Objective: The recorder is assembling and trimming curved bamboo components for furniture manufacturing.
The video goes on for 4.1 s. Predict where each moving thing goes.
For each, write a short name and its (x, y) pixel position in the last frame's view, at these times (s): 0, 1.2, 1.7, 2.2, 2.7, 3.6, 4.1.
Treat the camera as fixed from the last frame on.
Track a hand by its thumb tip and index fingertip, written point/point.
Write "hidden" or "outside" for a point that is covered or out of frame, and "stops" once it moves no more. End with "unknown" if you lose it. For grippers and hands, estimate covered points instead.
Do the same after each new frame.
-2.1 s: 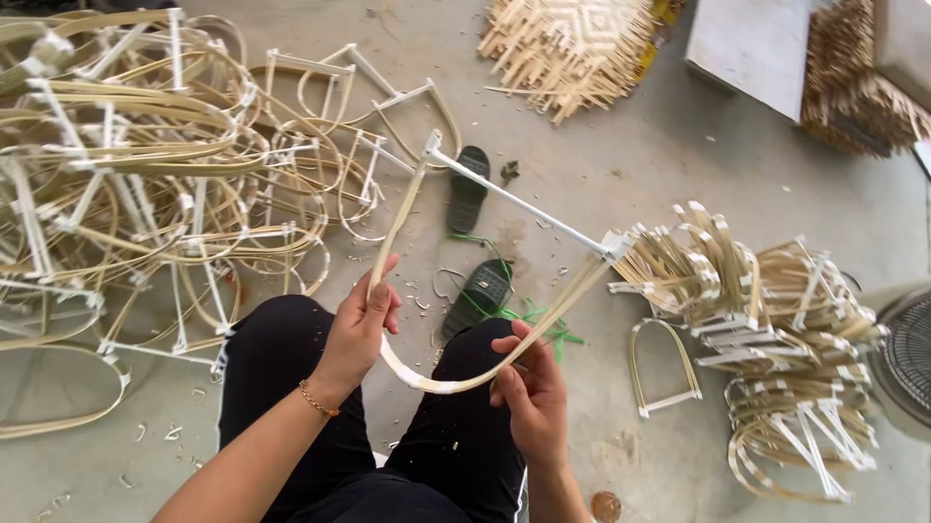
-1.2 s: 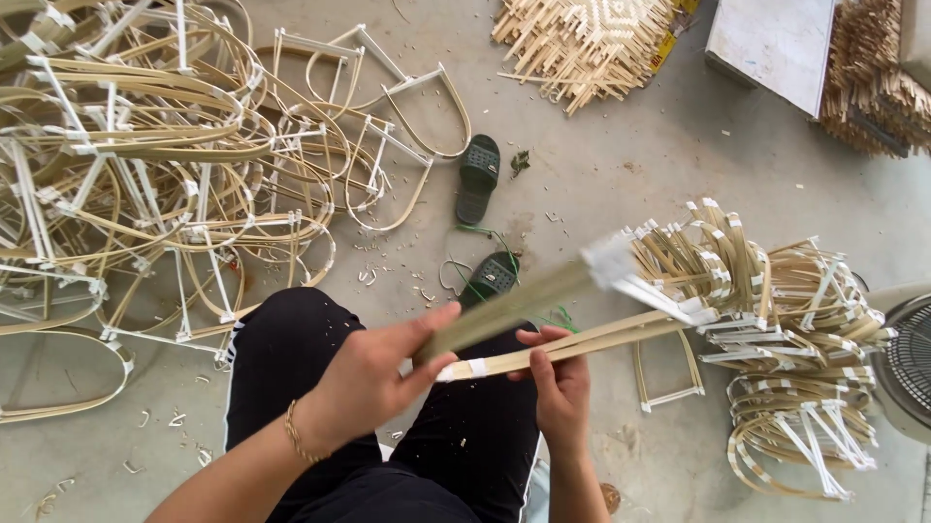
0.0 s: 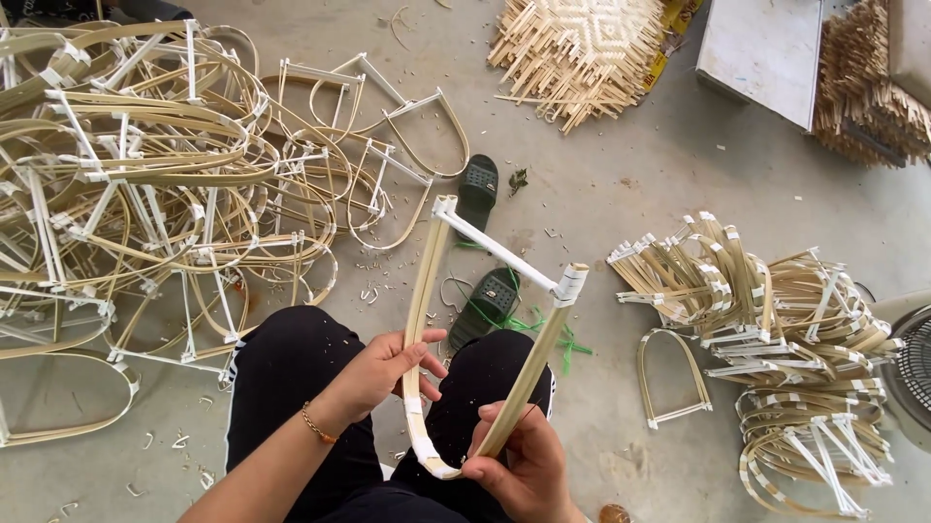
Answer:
U-shaped bamboo frame with white crossbar: (483, 337) (444, 406) (466, 440) (425, 383) (402, 418) (359, 404) (223, 331)
left hand: (421, 343)/(442, 334) (399, 395)/(424, 349) (499, 384)/(526, 377) (502, 428)/(523, 394) (480, 480)/(470, 470) (413, 433)/(437, 379) (241, 278)/(277, 285)
right hand: (470, 471)/(484, 413) (508, 369)/(503, 341) (469, 383)/(463, 373) (558, 402)/(533, 416) (518, 492)/(514, 508) (529, 408)/(523, 402) (438, 478)/(493, 469)

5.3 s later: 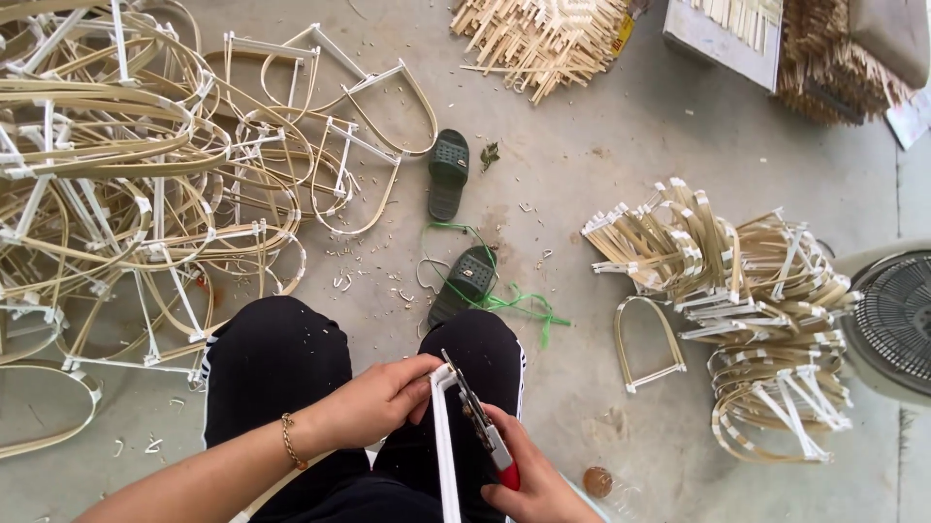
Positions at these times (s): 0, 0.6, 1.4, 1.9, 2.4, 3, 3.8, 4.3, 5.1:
U-shaped bamboo frame with white crossbar: (400, 458) (372, 433) hidden hidden hidden hidden hidden hidden hidden
U-shaped bamboo frame with white crossbar: (647, 343) (647, 343) (647, 343) (647, 343) (536, 307) (434, 371) (423, 286) (380, 334) (463, 371)
red-handled pruning shears: (483, 421) (498, 382) (578, 388) (544, 371) stops
left hand: (430, 384)/(449, 383) (419, 360)/(436, 349) unknown
right hand: (489, 495)/(483, 406) (487, 429)/(485, 407) (530, 418)/(561, 420) (588, 384)/(618, 380) (540, 373)/(538, 358) (469, 378)/(481, 351) (442, 359)/(450, 333) (402, 411)/(420, 370) (449, 382)/(433, 367)

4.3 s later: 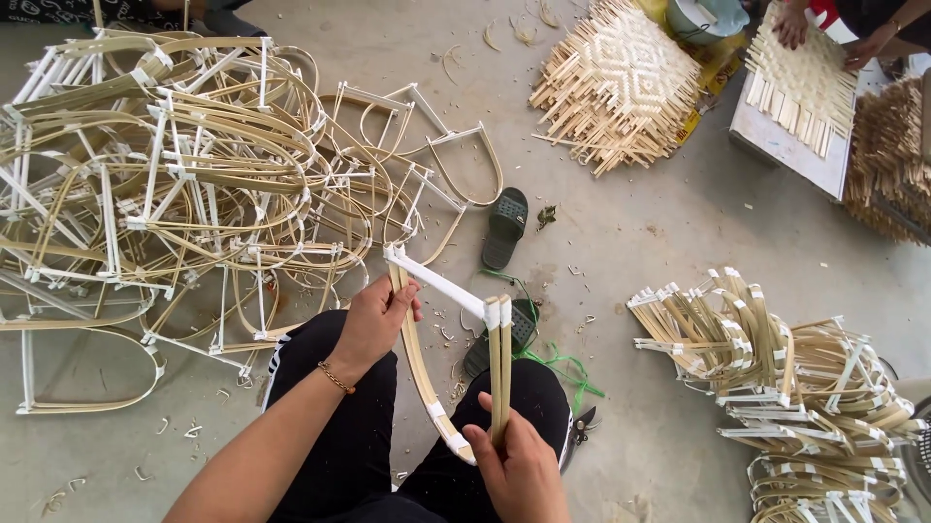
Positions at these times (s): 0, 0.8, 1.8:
U-shaped bamboo frame with white crossbar: (454, 356) (536, 401) (454, 352)
left hand: (412, 288)/(417, 290) (514, 451)/(521, 382) (395, 331)/(410, 319)
right hand: (472, 430)/(490, 395) (507, 414)/(490, 397) (547, 420)/(572, 435)

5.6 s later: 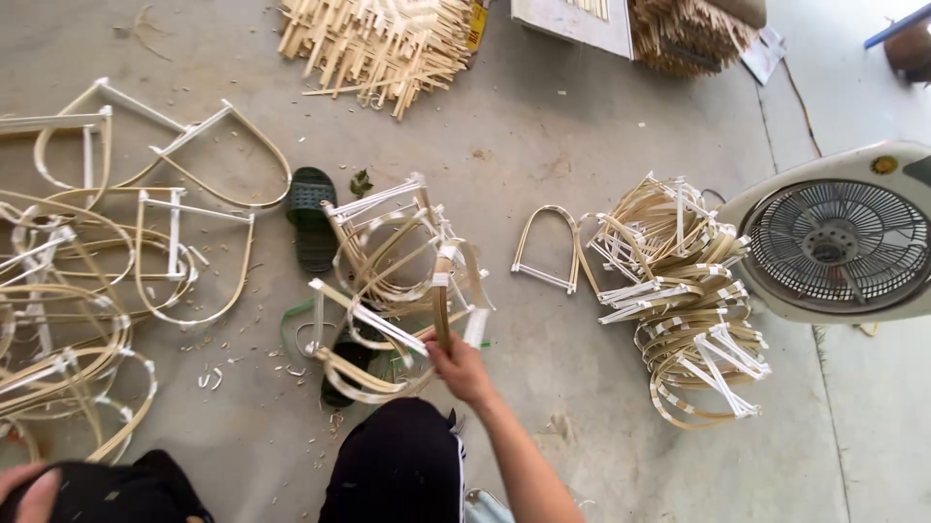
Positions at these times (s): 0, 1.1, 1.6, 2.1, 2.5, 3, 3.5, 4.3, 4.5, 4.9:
U-shaped bamboo frame with white crossbar: (444, 298) (342, 418) outside (400, 459) (324, 490) outside hidden hidden hidden hidden
U-shaped bamboo frame with white crossbar: (371, 346) (371, 346) (371, 346) (371, 346) (371, 346) (371, 346) (371, 346) (458, 374) (381, 470) outside
left hand: (65, 466)/(54, 466) (253, 471)/(273, 438) outside outside/(251, 518) (222, 495)/(226, 448) (211, 470)/(240, 443) outside (262, 506)/(259, 461) (311, 490)/(266, 418) (248, 490)/(277, 455)
right hand: (425, 350)/(424, 346) outside/(366, 519) (412, 499)/(407, 451) (396, 495)/(388, 456) outside outside (455, 377)/(466, 357) (494, 388)/(498, 379) (490, 485)/(481, 444) outside

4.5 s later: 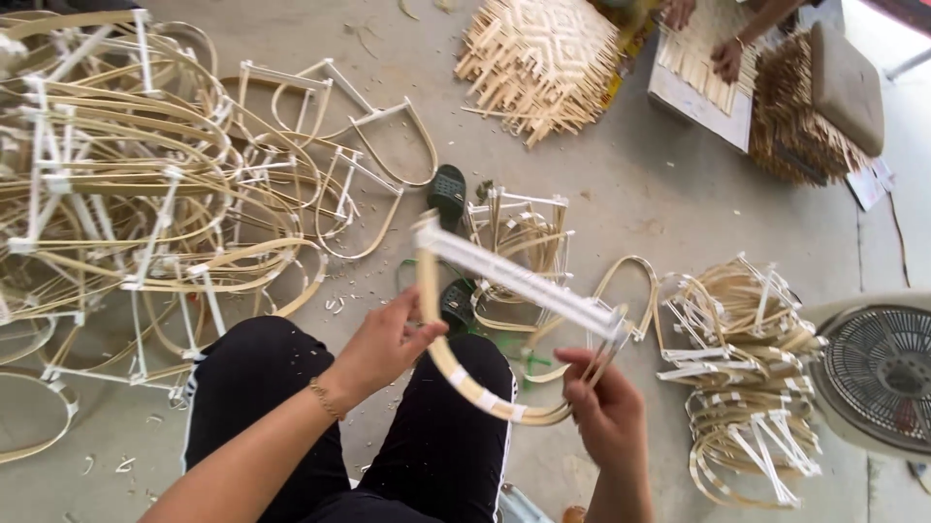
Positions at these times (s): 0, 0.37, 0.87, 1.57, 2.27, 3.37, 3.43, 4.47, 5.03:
U-shaped bamboo frame with white crossbar: (509, 327) (445, 344) (522, 320) (519, 348) (436, 382) (411, 384) (412, 399) (368, 450) (368, 459)
left hand: (448, 332)/(427, 278) (410, 314)/(425, 306) (410, 345)/(422, 309) (435, 418)/(439, 347) (359, 305)/(370, 295) (342, 325)/(355, 299) (340, 324)/(365, 308) (443, 492)/(454, 469) (447, 506)/(443, 492)
right hand: (578, 374)/(572, 352) (526, 438)/(518, 398) (581, 374)/(570, 341) (570, 371)/(556, 340) (498, 437)/(495, 397) (487, 412)/(478, 398) (484, 399)/(472, 385) (472, 429)/(475, 453) (461, 505)/outside

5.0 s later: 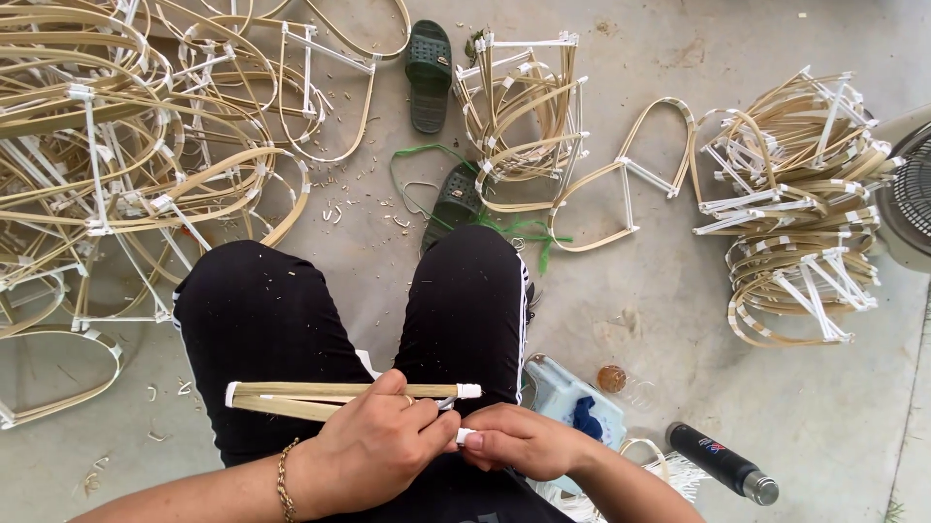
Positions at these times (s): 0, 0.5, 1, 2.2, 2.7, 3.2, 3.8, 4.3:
red-handled pruning shears: hidden (518, 323) (512, 335) (470, 397) (460, 372) (566, 273) (499, 358) (497, 348)
U-shaped bamboo frame with white crossbar: (354, 407) (351, 391) hidden (392, 450) (382, 433) (36, 333) hidden hidden
left hand: (447, 444)/(441, 430) (416, 405)/(449, 372) unknown
right hand: (466, 436)/(478, 463) (532, 302)/(527, 306) (488, 347)/(523, 351) (493, 466)/(474, 378) (469, 407)/(465, 373) (545, 304)/(555, 309) (491, 383)/(501, 392) (520, 284)/(538, 275)

